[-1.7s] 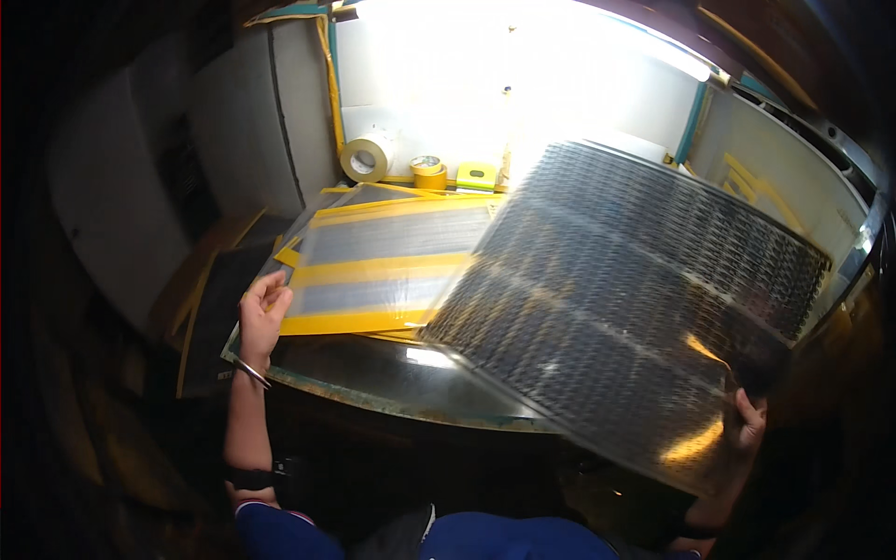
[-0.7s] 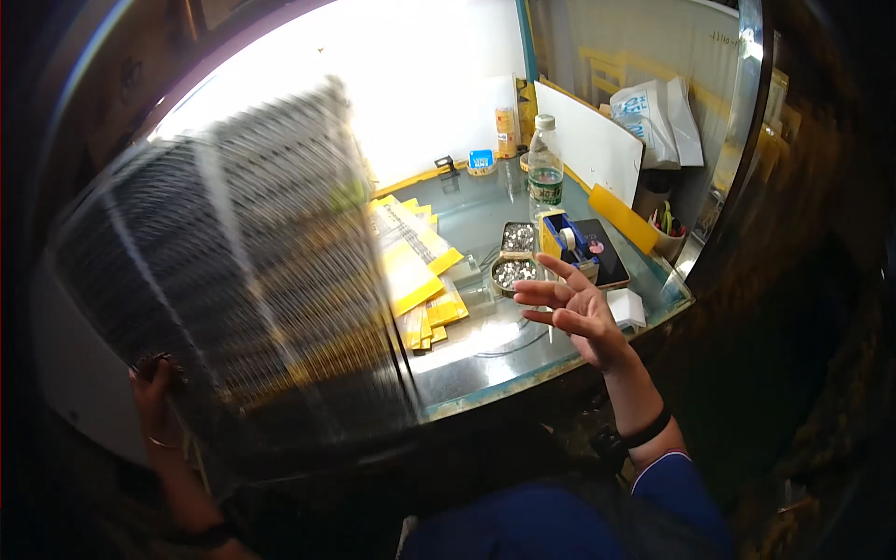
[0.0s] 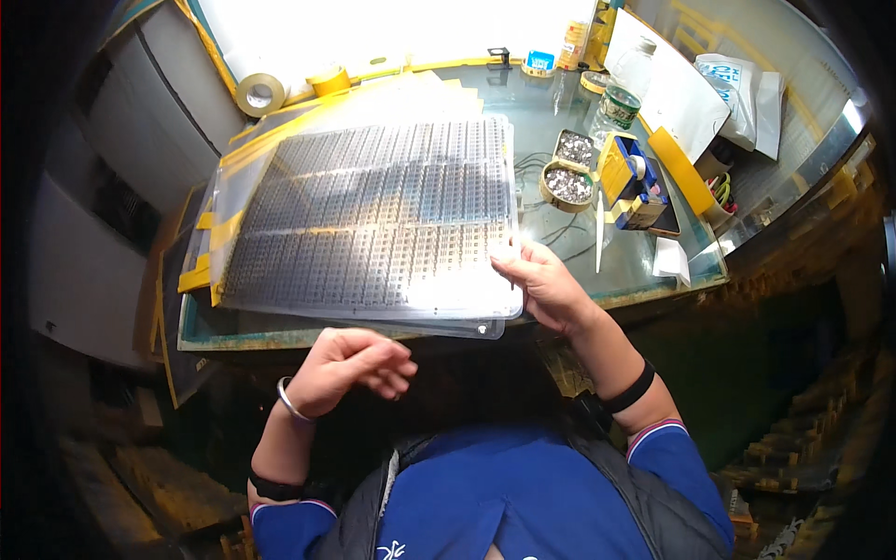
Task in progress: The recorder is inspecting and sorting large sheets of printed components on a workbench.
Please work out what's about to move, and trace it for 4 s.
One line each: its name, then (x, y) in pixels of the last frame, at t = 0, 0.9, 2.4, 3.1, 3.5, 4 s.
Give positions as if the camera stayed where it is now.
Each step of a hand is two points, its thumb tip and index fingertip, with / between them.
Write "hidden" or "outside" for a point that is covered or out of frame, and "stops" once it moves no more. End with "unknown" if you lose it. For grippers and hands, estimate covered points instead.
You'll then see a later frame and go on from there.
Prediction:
stack of black patterned film sheets: (378, 217) (371, 209) (351, 216) (379, 201) (342, 199) (342, 199)
clear film sheet with dot pattern: hidden (375, 211) (370, 217) (309, 165) (360, 202) (352, 221)
left hand: (380, 334)/(401, 349) (467, 304)/(465, 279) (444, 290)/(439, 282) (238, 260)/(231, 237) (285, 370)/(287, 365) (300, 328)/(299, 319)
right hand: (495, 255)/(477, 243) (509, 296)/(484, 238) (494, 265)/(520, 217) (464, 227)/(464, 207) (508, 153)/(501, 124) (507, 215)/(463, 210)

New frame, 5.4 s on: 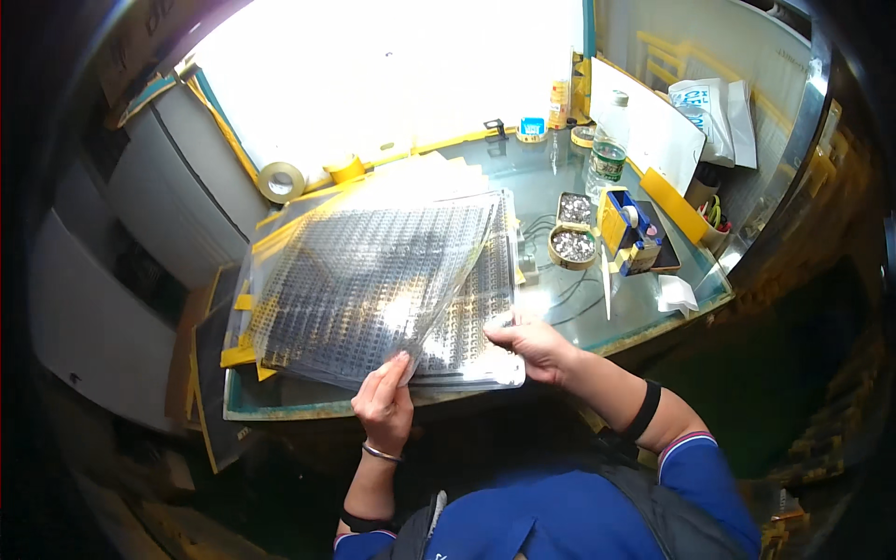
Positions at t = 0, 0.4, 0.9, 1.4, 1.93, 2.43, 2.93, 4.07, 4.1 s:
stack of black patterned film sheets: (399, 287) (480, 200) (559, 145) (515, 159) (436, 275) (413, 285) stops
clear film sheet with dot pattern: (357, 287) (305, 280) (339, 277) (356, 278) hidden hidden hidden hidden hidden
white craft knife: (606, 283) (606, 283) (606, 283) (606, 283) (606, 283) (606, 276) (598, 305) (586, 383) (585, 383)
left hand: (397, 367)/(401, 354) (311, 373)/(309, 359) (397, 371)/(411, 359) (432, 349)/(444, 338) (497, 403)/(492, 373) (494, 398)/(486, 351) (509, 398)/(502, 355) (512, 395)/(511, 360) (512, 394)/(511, 359)
right hand: (487, 319)/(476, 308) (576, 259)/(572, 229) (623, 247)/(629, 219) (618, 256)/(620, 226) (521, 319)/(506, 309) (601, 294)/(609, 269) (614, 306)/(622, 286) (545, 377)/(544, 366) (545, 377)/(544, 367)

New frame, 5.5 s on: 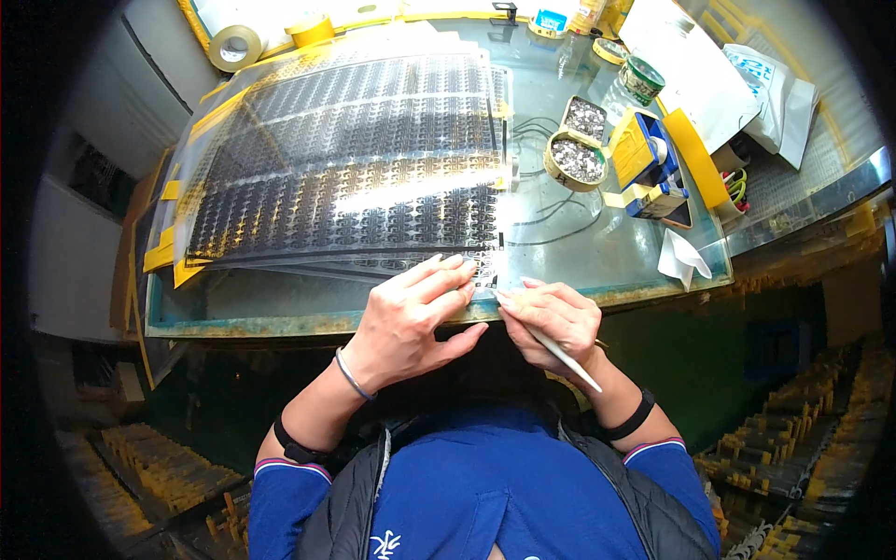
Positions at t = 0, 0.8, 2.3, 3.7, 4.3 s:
white craft knife: (556, 350) (530, 295) (581, 301) (556, 318) (564, 315)
left hand: (479, 325)/(472, 289) (481, 291)/(479, 284) (481, 288)/(481, 267) (486, 293)/(492, 278) (476, 286)/(487, 284)
right hand: (509, 308)/(507, 301) (497, 273)/(499, 265) (513, 275)/(535, 252) (496, 294)/(517, 278) (498, 297)/(520, 277)

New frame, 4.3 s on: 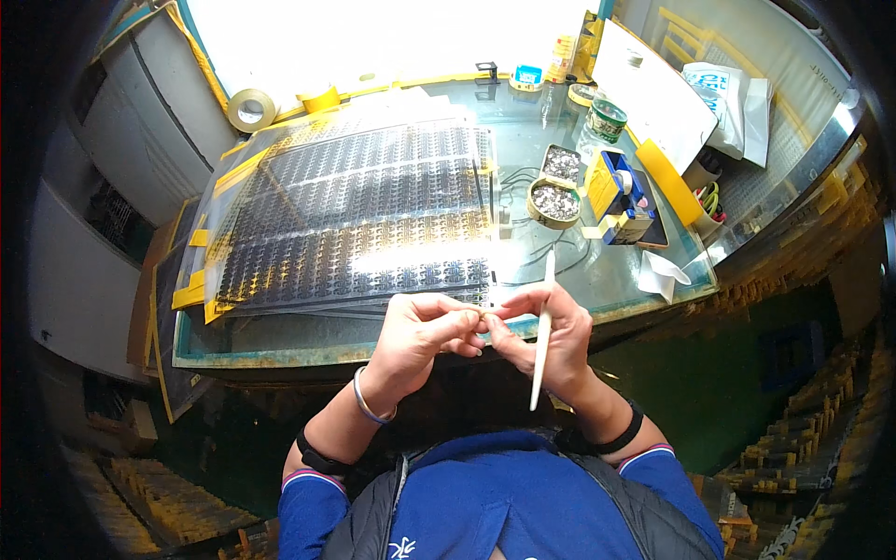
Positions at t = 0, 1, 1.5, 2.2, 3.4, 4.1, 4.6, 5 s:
white craft knife: (543, 329) (693, 344) (690, 316) (681, 268) (549, 359) (539, 364) (526, 378) (544, 332)
folded white paper: (661, 276) (661, 276) (661, 276) (689, 226) stops
left hand: (471, 313)/(481, 313) (394, 313)/(399, 315) (401, 313)/(404, 313) (524, 209)/(519, 208) (447, 351)/(451, 323) (464, 355)/(461, 321) (468, 354)/(462, 325) (461, 328)/(460, 318)
right hand: (490, 322)/(507, 303) (692, 318)/(701, 321) (679, 297)/(701, 282) (671, 248)/(685, 240) (503, 342)/(501, 330) (498, 345)/(498, 337) (492, 349)/(491, 343) (503, 299)/(500, 292)

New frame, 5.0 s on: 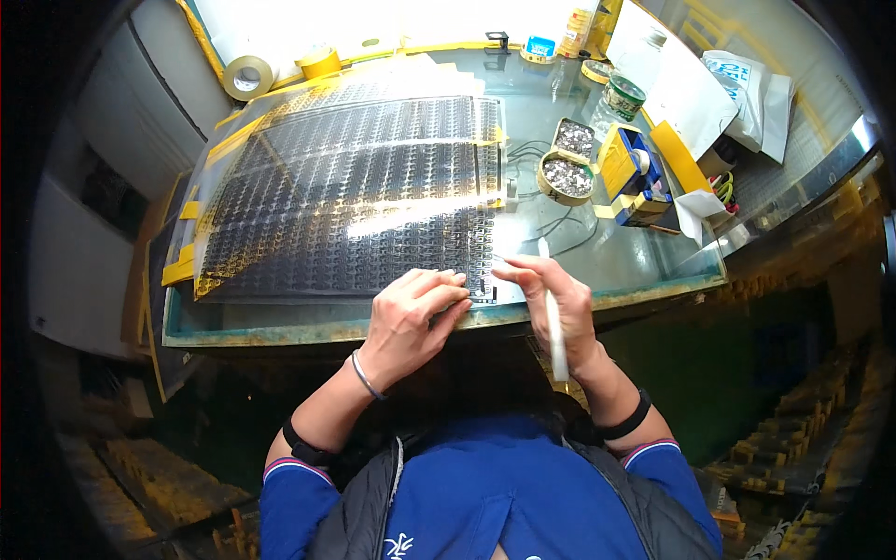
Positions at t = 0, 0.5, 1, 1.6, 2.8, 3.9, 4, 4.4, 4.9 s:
white craft knife: (553, 315) (521, 323) (515, 321) (510, 325) (536, 307) (538, 293) (540, 292) (606, 278) (584, 267)
left hand: (464, 306)/(463, 295) (468, 300)/(466, 291) (470, 291)/(469, 286) (466, 320)/(468, 298) (470, 314)/(470, 302) (496, 293)/(495, 283) (495, 291)/(495, 284) (479, 259)/(481, 250) (552, 154)/(555, 145)
right hand: (510, 277)/(507, 269) (492, 293)/(491, 281) (492, 293)/(493, 281) (488, 306)/(489, 293) (502, 288)/(521, 285) (514, 275)/(529, 280) (517, 277)/(528, 276) (580, 249)/(595, 253) (565, 249)/(579, 249)

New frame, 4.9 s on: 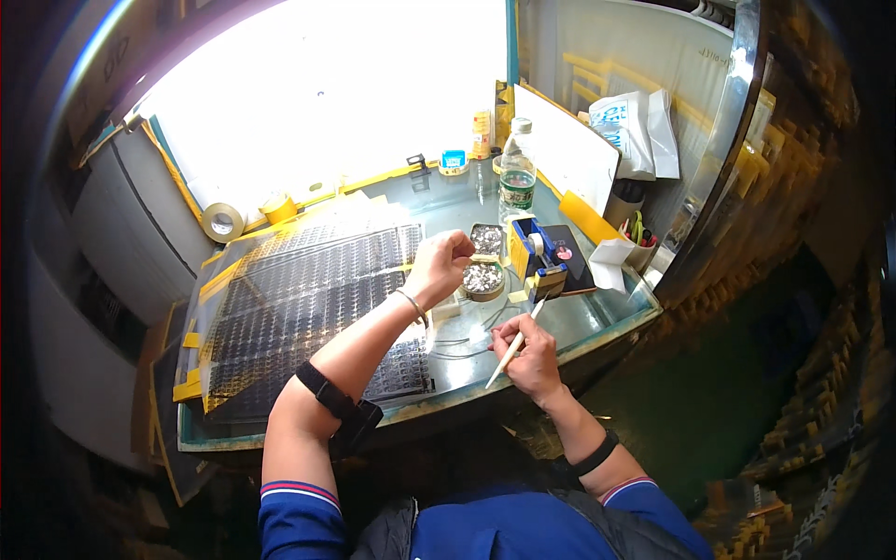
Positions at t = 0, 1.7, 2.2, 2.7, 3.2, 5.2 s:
stack of black patterned film sheets: (315, 315) (315, 315) (308, 313) (347, 377) (363, 314) (329, 316)
white craft knife: (514, 346) (501, 373) (510, 357) (490, 352) (509, 355) (481, 428)
left hand: (468, 260)/(468, 251) (442, 405)/(433, 352) (326, 408)/(330, 393) (327, 510)/(341, 503) (273, 444)/(284, 436) (423, 424)/(412, 399)
right hand: (494, 336)/(505, 332) (484, 356)/(483, 347) (478, 343)/(481, 319) (463, 349)/(462, 323) (481, 335)/(484, 323) (449, 414)/(440, 406)

